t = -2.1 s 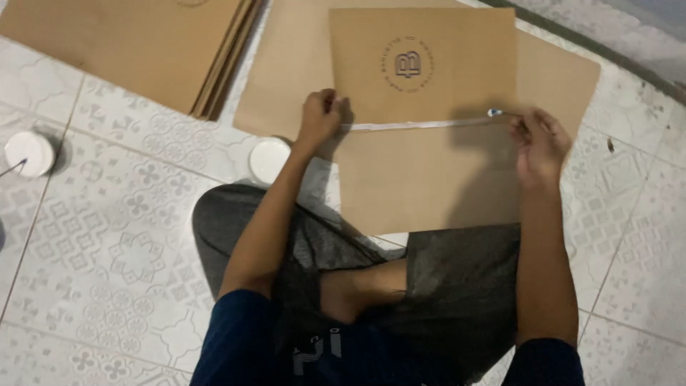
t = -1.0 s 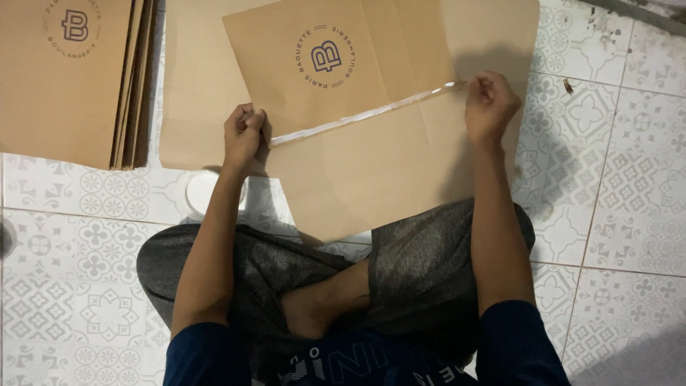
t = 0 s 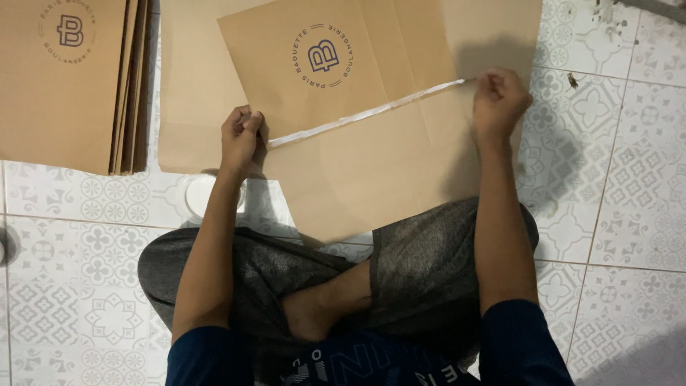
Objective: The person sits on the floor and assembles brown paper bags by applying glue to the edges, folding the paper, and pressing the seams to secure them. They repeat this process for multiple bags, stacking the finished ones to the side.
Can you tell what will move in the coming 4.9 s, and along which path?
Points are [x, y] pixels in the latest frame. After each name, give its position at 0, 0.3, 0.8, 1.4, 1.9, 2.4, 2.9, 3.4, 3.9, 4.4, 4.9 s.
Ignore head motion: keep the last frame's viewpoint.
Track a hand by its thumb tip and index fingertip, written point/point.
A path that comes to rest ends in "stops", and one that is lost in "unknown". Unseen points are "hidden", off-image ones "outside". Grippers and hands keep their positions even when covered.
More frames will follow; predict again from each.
brown paper bag with logo: [358, 113] [359, 112] [357, 112] [359, 114] [360, 115] [357, 114] [355, 119] [322, 133] [322, 133] [337, 114] [318, 96]
thin glue brush: [474, 79] [470, 79] [458, 84] [409, 100] [412, 104] [415, 102] [454, 95] [242, 173] [216, 171] stops
left hand: [256, 116]/[260, 113] [256, 116]/[260, 113] [254, 116]/[259, 112] [258, 115]/[261, 113] [260, 115]/[263, 113] [258, 115]/[261, 113] [258, 113]/[263, 112] [153, 132]/[149, 123] [279, 183]/[271, 165] [268, 159]/[248, 138] [196, 129]/[215, 119]
right hand: [483, 79]/[486, 74] [478, 80]/[482, 73] [465, 83]/[467, 79] [417, 95]/[418, 93] [420, 97]/[421, 94] [422, 97]/[426, 91] [469, 95]/[474, 88] [246, 174]/[245, 161] [377, 142]/[380, 112] [442, 131]/[462, 121] [488, 97]/[477, 104]

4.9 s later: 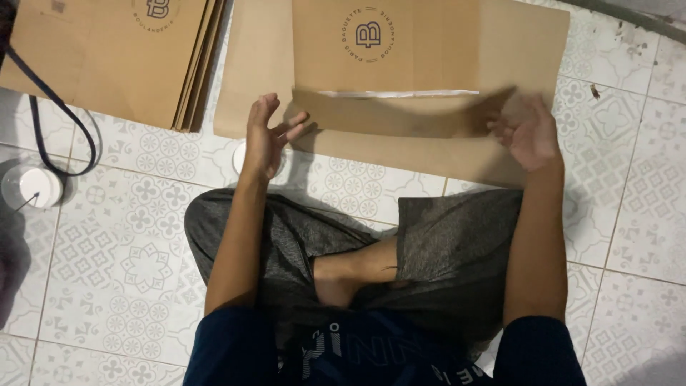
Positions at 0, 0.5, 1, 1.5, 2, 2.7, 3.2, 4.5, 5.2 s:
left hand: [262, 95]/[275, 93] [352, 116]/[333, 85] [314, 95]/[294, 79] [302, 95]/[290, 84] [301, 94]/[296, 91] [305, 94]/[303, 91] [303, 94]/[302, 93] [342, 112]/[309, 87] [377, 131]/[375, 102]
right hand: [532, 91]/[518, 100] [476, 107]/[502, 83] [482, 101]/[491, 87] [483, 94]/[494, 88] [481, 98]/[488, 92] [486, 97]/[489, 92] [482, 99]/[485, 94] [466, 101]/[472, 93] [409, 122]/[420, 99]

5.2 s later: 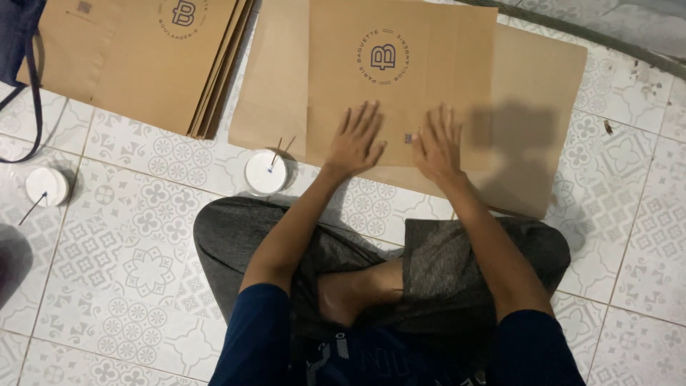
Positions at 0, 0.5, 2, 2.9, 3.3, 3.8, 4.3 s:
brown paper bag with logo: [400, 83] [396, 79] [403, 100] [397, 97] [398, 97] [398, 96] [403, 91]
left hand: [383, 143]/[382, 114] [382, 129]/[369, 99] [400, 161]/[402, 130] [395, 158]/[397, 128] [394, 156]/[395, 125] [397, 155]/[403, 126] [363, 128]/[356, 100]
right hand: [415, 135]/[426, 113] [445, 122]/[465, 100] [388, 71]/[396, 46] [346, 51]/[349, 22] [451, 50]/[468, 23] [441, 118]/[454, 95] [456, 125]/[467, 103]

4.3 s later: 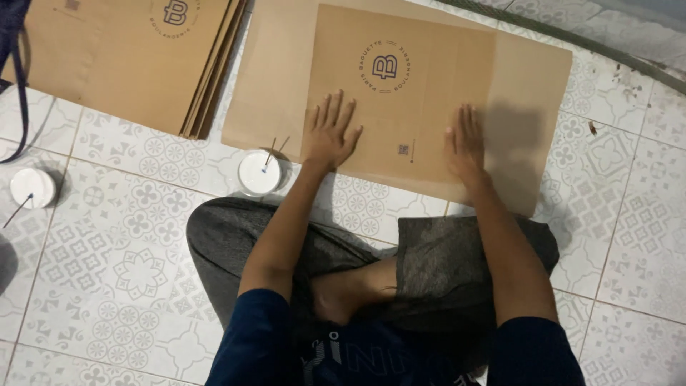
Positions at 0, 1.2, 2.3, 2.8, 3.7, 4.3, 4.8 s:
left hand: [359, 129]/[353, 102] [342, 120]/[329, 95] [377, 122]/[379, 104] [377, 123]/[375, 105] [298, 111]/[293, 84] [301, 105]/[304, 96] [304, 107]/[307, 91]
right hand: [449, 128]/[460, 107] [395, 130]/[406, 104] [478, 133]/[482, 112] [379, 126]/[376, 106] [382, 126]/[377, 107] [381, 125]/[376, 106] [322, 118]/[319, 92]

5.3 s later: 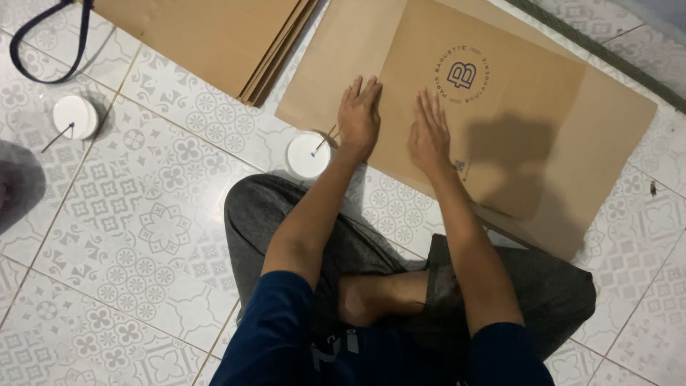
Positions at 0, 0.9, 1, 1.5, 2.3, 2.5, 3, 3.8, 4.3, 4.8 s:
brown paper bag with logo: [475, 109] [474, 108] [473, 107] [474, 109] [474, 105] [475, 105] [475, 113] [476, 113] [487, 118] [470, 113]
left hand: [376, 97]/[382, 84] [377, 94]/[382, 89] [373, 94]/[381, 87] [368, 94]/[377, 80] [375, 99]/[385, 83] [376, 100]/[386, 85] [429, 108]/[435, 106] [372, 100]/[363, 76] [454, 148]/[457, 123] [402, 120]/[387, 92]
right hand: [419, 122]/[418, 94] [440, 130]/[441, 103] [459, 135]/[461, 108] [460, 137]/[462, 109] [399, 112]/[396, 85] [441, 130]/[440, 101] [479, 147]/[479, 120] [545, 169]/[561, 152] [468, 158]/[475, 134] [525, 159]/[556, 151]

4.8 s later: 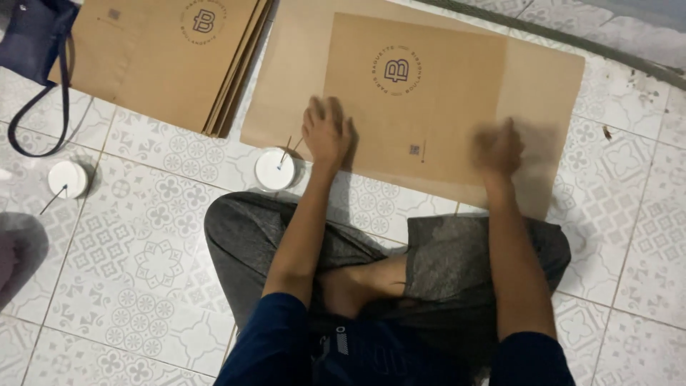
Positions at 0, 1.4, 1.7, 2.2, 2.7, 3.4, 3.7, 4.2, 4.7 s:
brown paper bag with logo: [414, 101] [426, 148] [442, 121] [447, 107] [444, 104] [437, 89] [434, 83] stops
left hand: [351, 120]/[330, 98] [385, 199]/[351, 163] [371, 192]/[344, 151] [358, 175]/[335, 150] [382, 169]/[379, 149] [382, 168]/[377, 145] [385, 164]/[374, 143] stops
right hand: [481, 133]/[509, 119] [471, 168]/[502, 155] [490, 152]/[499, 145] [471, 156]/[511, 141] [395, 163]/[397, 141] [384, 155]/[386, 129] [384, 109]/[391, 85] [391, 30]/[410, 10] [389, 62]/[402, 40]

